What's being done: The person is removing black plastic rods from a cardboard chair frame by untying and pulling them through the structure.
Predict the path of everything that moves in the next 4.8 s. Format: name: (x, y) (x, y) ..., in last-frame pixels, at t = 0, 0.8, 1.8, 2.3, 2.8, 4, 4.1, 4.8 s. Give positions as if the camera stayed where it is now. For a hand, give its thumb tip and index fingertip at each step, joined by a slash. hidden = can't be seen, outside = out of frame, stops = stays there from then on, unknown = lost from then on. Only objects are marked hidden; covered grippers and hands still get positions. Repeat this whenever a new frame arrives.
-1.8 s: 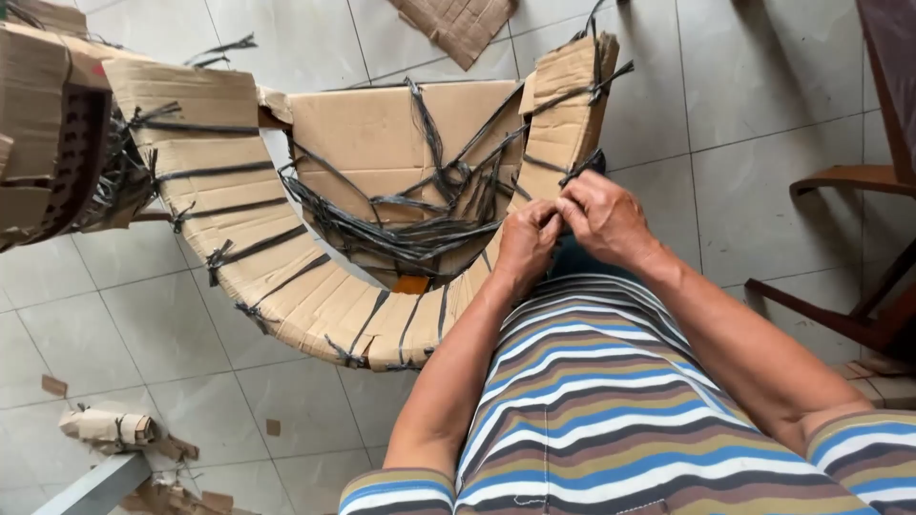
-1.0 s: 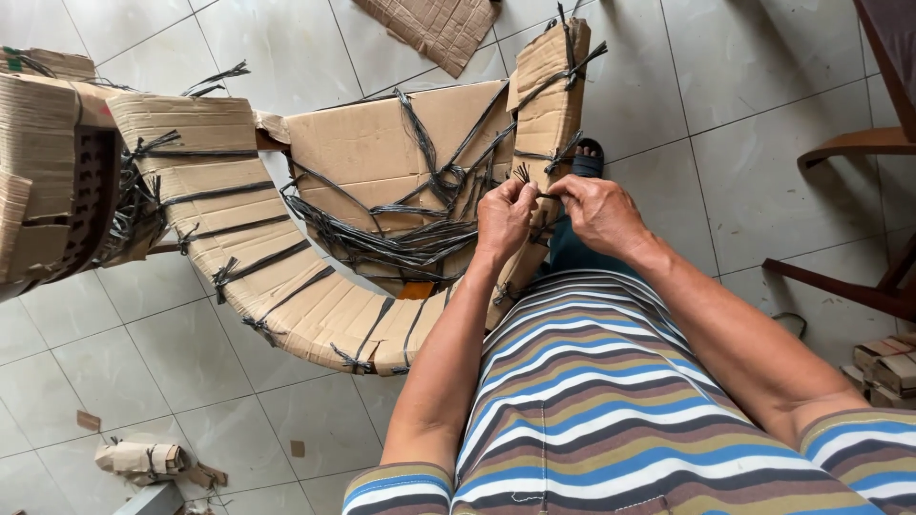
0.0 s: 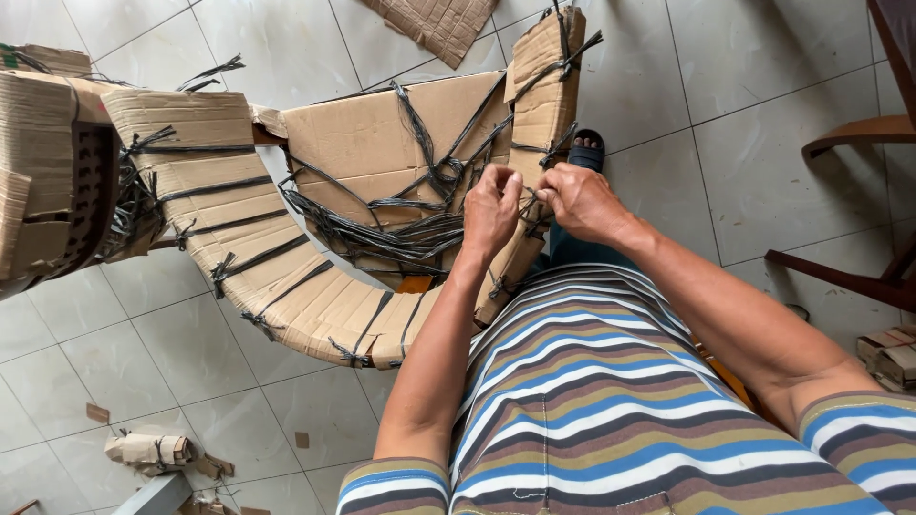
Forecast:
black plastic twine strip: (531, 196) (543, 201) (560, 197) (550, 191) (556, 191) (542, 179) stops
left hand: (518, 176)/(516, 176) (527, 201)/(531, 218) (560, 197)/(555, 184) (558, 193)/(555, 186) (553, 181)/(548, 185) (544, 193)/(529, 167) (543, 191)/(528, 166) (536, 192)/(532, 166)
right hand: (538, 192)/(541, 196) (569, 186)/(574, 187) (572, 181)/(574, 194) (559, 176)/(544, 177) (568, 181)/(571, 192) (551, 177)/(549, 175) (551, 178)/(547, 177) (545, 186)/(542, 183)

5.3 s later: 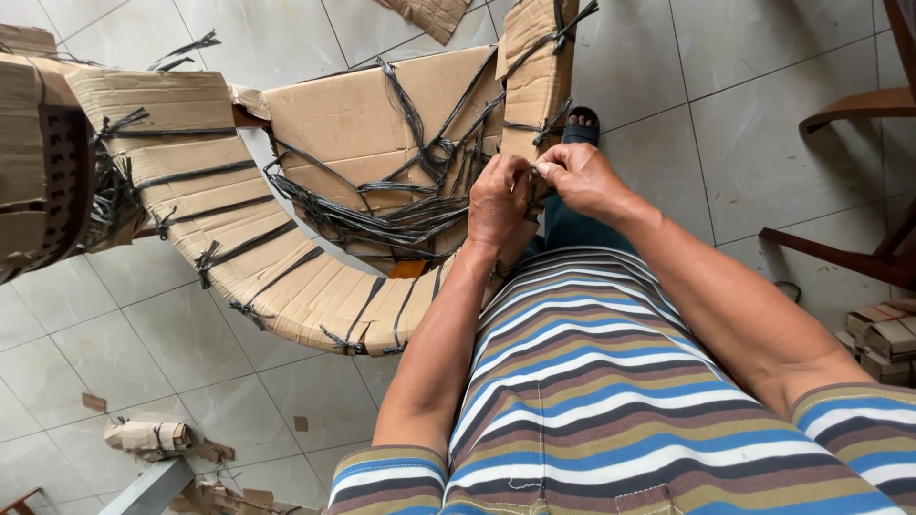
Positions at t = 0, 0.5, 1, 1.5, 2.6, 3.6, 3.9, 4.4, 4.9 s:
right hand: (541, 166)/(538, 173) (537, 164)/(536, 173) (539, 165)/(535, 165) (560, 165)/(562, 158) (541, 168)/(544, 166) (552, 153)/(555, 156) (558, 147)/(558, 154) (563, 168)/(558, 161) (560, 157)/(562, 173)

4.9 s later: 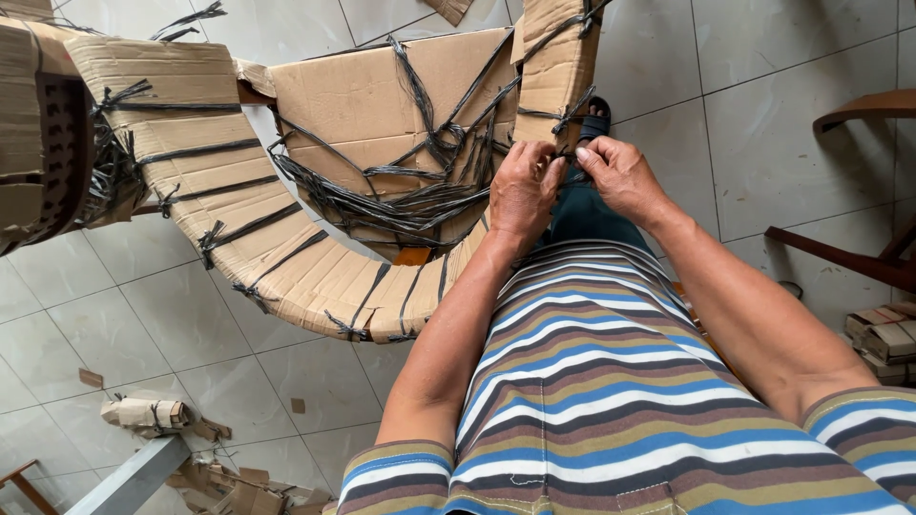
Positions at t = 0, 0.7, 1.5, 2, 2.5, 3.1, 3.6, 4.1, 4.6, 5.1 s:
black plastic twine strip: hidden hidden hidden hidden hidden hidden hidden (459, 244) (379, 228) (402, 239)
left hand: (563, 161)/(555, 153) (555, 158)/(551, 154) (450, 253)/(440, 245) (400, 289)/(394, 290) (392, 290)/(390, 292) (373, 293)/(372, 292) (369, 297)/(367, 295) (370, 297)/(368, 295) (378, 294)/(374, 296) (392, 234)/(418, 244)
right hand: (579, 147)/(579, 164) (586, 141)/(578, 155) (655, 137)/(649, 132) (570, 106)/(560, 109) (450, 194)/(449, 188) (438, 251)/(426, 247) (444, 254)/(439, 251) (462, 251)/(460, 246) (381, 222)/(375, 219) (431, 246)/(405, 235)

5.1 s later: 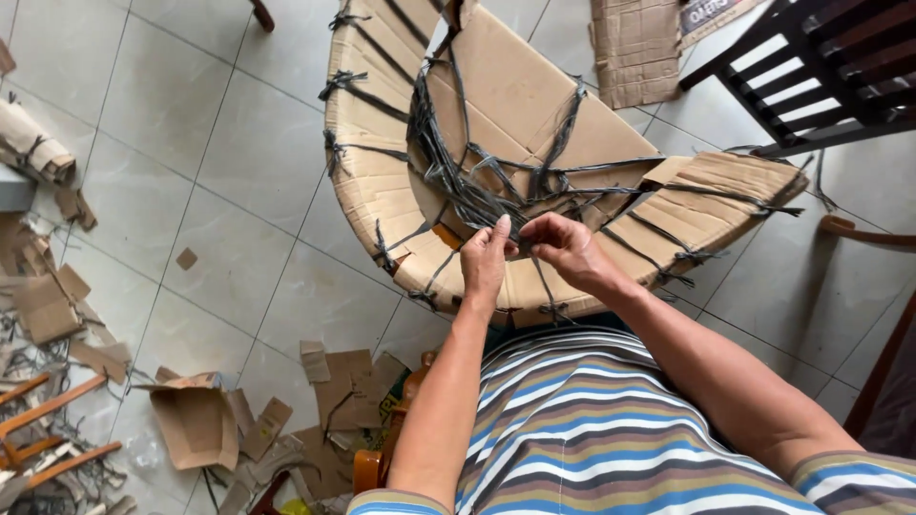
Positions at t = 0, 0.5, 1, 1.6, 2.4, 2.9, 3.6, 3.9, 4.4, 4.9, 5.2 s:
black plastic twine strip: (510, 229) (525, 182) (670, 196) (769, 247) (712, 269) (699, 294) (650, 196) (649, 196) (645, 187) (785, 238) (774, 230)
left hand: (506, 219)/(512, 242) (532, 212)/(540, 220) (586, 239)/(581, 256) (548, 217)/(534, 235) (601, 261)/(597, 268) (673, 248)/(659, 258) (659, 196)/(649, 204) (663, 192)/(651, 216) (636, 156)/(640, 162) (737, 165)/(733, 180) (775, 227)/(766, 230)
right hand: (528, 253)/(518, 229) (556, 230)/(554, 201) (630, 205)/(621, 212) (871, 250)/(848, 251) (798, 282)/(823, 260) (727, 307)/(711, 309) (708, 259)/(702, 257) (686, 260)/(678, 263) (699, 262)/(689, 270) (788, 265)/(772, 280) (778, 242)/(781, 256)

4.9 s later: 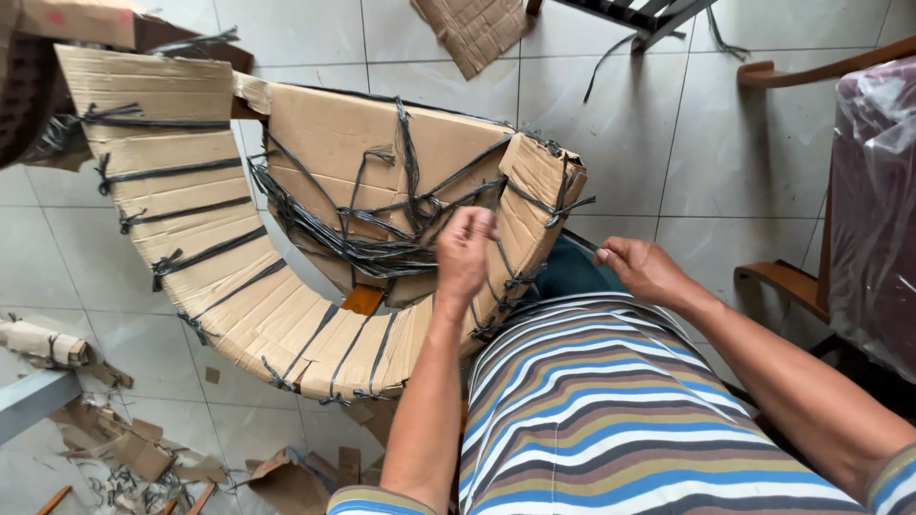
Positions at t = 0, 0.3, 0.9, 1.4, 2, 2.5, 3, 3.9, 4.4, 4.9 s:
black plastic twine strip: (575, 240) (562, 237) (554, 248) (549, 245) (537, 236) (548, 248) (544, 244) (555, 256) (565, 260) (549, 242)
left hand: (486, 210)/(494, 220) (559, 237)/(560, 236) (561, 257)/(564, 250) (544, 224)/(536, 234) (534, 217)/(535, 228) (547, 258)/(538, 247) (524, 247)/(522, 252) (525, 247)/(539, 253) (554, 253)/(552, 243) (550, 253)/(549, 246)
right hand: (601, 252)/(600, 265) (567, 251)/(580, 258) (558, 248)/(564, 260) (565, 249)/(562, 233) (536, 257)/(542, 256) (547, 244)/(542, 244) (569, 242)/(568, 245) (578, 257)/(576, 263) (590, 265)/(586, 273) (559, 245)/(544, 231)

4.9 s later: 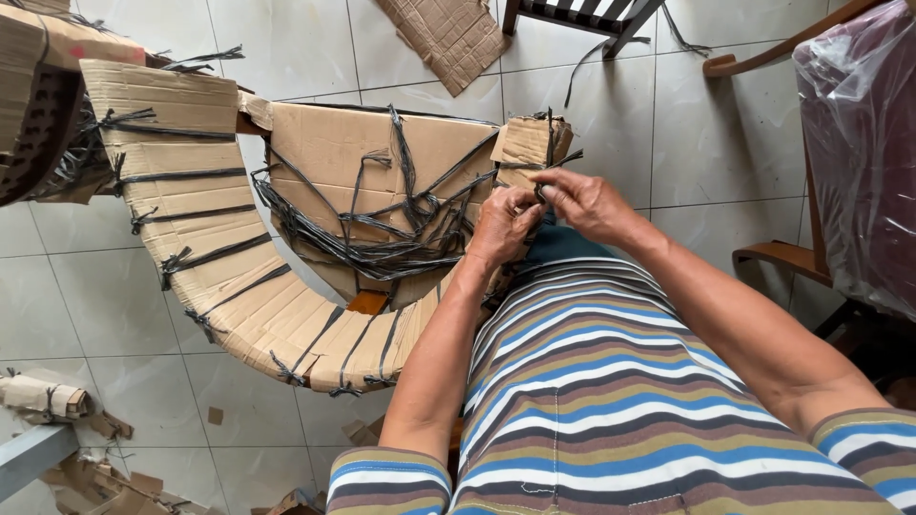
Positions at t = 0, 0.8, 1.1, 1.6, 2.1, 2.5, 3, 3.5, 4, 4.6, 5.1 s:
black plastic twine strip: (541, 193) (543, 185) (534, 184) (532, 183) (531, 183) (533, 185) (532, 191) (529, 191) (534, 197) (519, 192) (519, 192)
left hand: (543, 207)/(542, 201) (541, 196)/(536, 198) (538, 195)/(531, 188) (538, 206)/(521, 176) (535, 205)/(520, 179) (532, 205)/(521, 182) (532, 201)/(530, 199) (536, 205)/(534, 203) (524, 213)/(522, 210) (460, 292)/(452, 288) (463, 302)/(458, 302)
right hand: (550, 190)/(534, 181) (552, 196)/(552, 202) (541, 202)/(539, 192) (538, 196)/(539, 188) (541, 191)/(538, 189) (542, 199)/(538, 195) (540, 200)/(538, 204) (540, 197)/(539, 198) (555, 197)/(556, 206) (666, 320)/(670, 325) (633, 326)/(635, 320)

